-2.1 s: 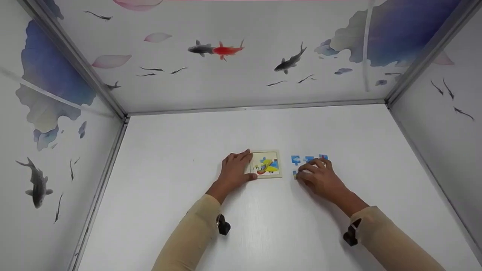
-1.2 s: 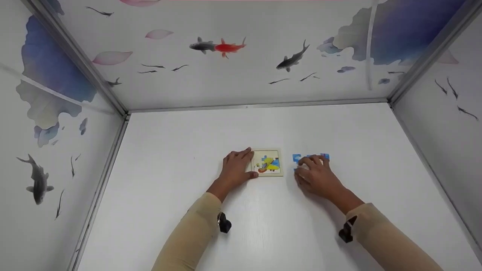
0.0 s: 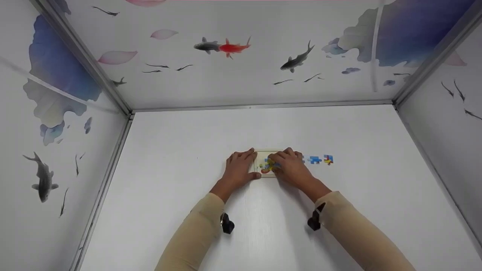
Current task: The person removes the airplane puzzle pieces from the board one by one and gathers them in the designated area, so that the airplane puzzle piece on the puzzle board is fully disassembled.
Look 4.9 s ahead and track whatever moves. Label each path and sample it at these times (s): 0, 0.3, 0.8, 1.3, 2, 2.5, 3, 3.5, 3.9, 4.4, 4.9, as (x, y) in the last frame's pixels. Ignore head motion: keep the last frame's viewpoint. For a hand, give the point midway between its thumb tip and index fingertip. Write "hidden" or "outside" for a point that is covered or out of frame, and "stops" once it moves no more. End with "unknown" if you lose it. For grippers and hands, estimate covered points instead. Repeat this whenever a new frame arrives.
yellow and blue cross-shaped puzzle piece: (269, 163) (269, 162) (269, 162) (269, 162) (269, 163) (288, 165) (313, 172) (316, 173) (315, 173) hidden hidden
right hand: (274, 164) (273, 163) (274, 164) (274, 166) (272, 166) (293, 171) (318, 179) (318, 181) (316, 179) (297, 169) (282, 165)

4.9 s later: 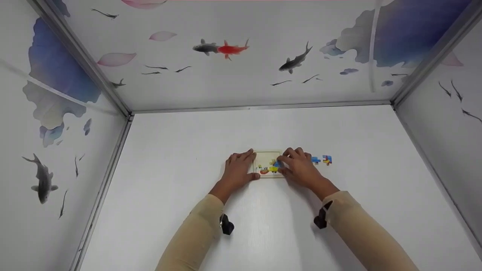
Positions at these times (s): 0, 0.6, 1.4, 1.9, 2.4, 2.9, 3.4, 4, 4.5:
blue puzzle piece with yellow and red patch: (277, 163) (276, 163) (277, 163) (277, 163) (285, 165) (313, 171) (328, 175) stops
right hand: (281, 166) (278, 165) (278, 164) (278, 164) (287, 166) (316, 174) (330, 178) (331, 178) (326, 175)

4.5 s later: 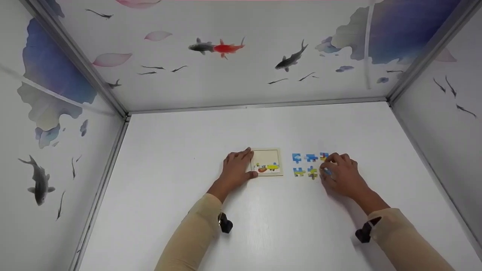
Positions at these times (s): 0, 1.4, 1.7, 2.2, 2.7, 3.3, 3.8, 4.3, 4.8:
white corner puzzle piece with red curve: (258, 168) (260, 168) (260, 168) (260, 169) (259, 169) (260, 168) (259, 168) (264, 168) (292, 179)
right hand: (323, 172) (262, 168) (261, 167) (262, 167) (261, 167) (261, 168) (261, 172) (270, 173) (296, 183)

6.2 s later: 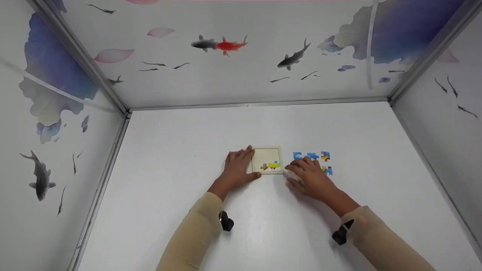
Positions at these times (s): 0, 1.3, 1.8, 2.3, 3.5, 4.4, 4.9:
puzzle piece with orange and yellow patch: (265, 167) (265, 166) (266, 166) (265, 166) (265, 166) (267, 167) (281, 172)
right hand: (289, 175) (273, 166) (273, 167) (273, 166) (273, 168) (271, 170) (286, 176)

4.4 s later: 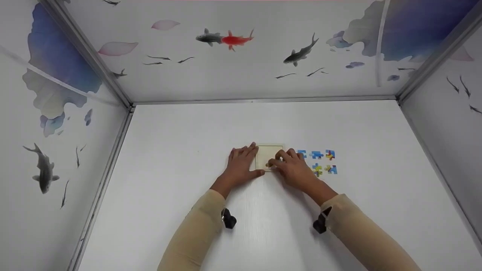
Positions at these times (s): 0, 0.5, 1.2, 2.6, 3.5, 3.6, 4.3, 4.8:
puzzle piece with orange and yellow patch: (270, 164) (284, 170) (317, 181) (318, 183) hidden hidden hidden hidden
right hand: (275, 167) (290, 174) (323, 185) (315, 183) (283, 165) stops

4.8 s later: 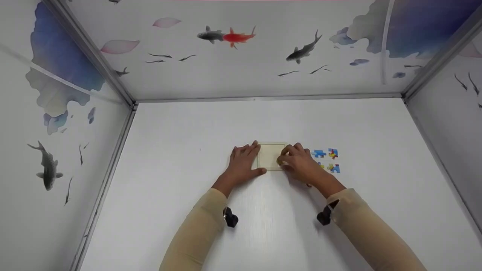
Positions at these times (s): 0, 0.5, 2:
white and yellow corner puzzle piece: (282, 160) (282, 160) (332, 184)
right hand: (283, 166) (282, 166) (336, 186)

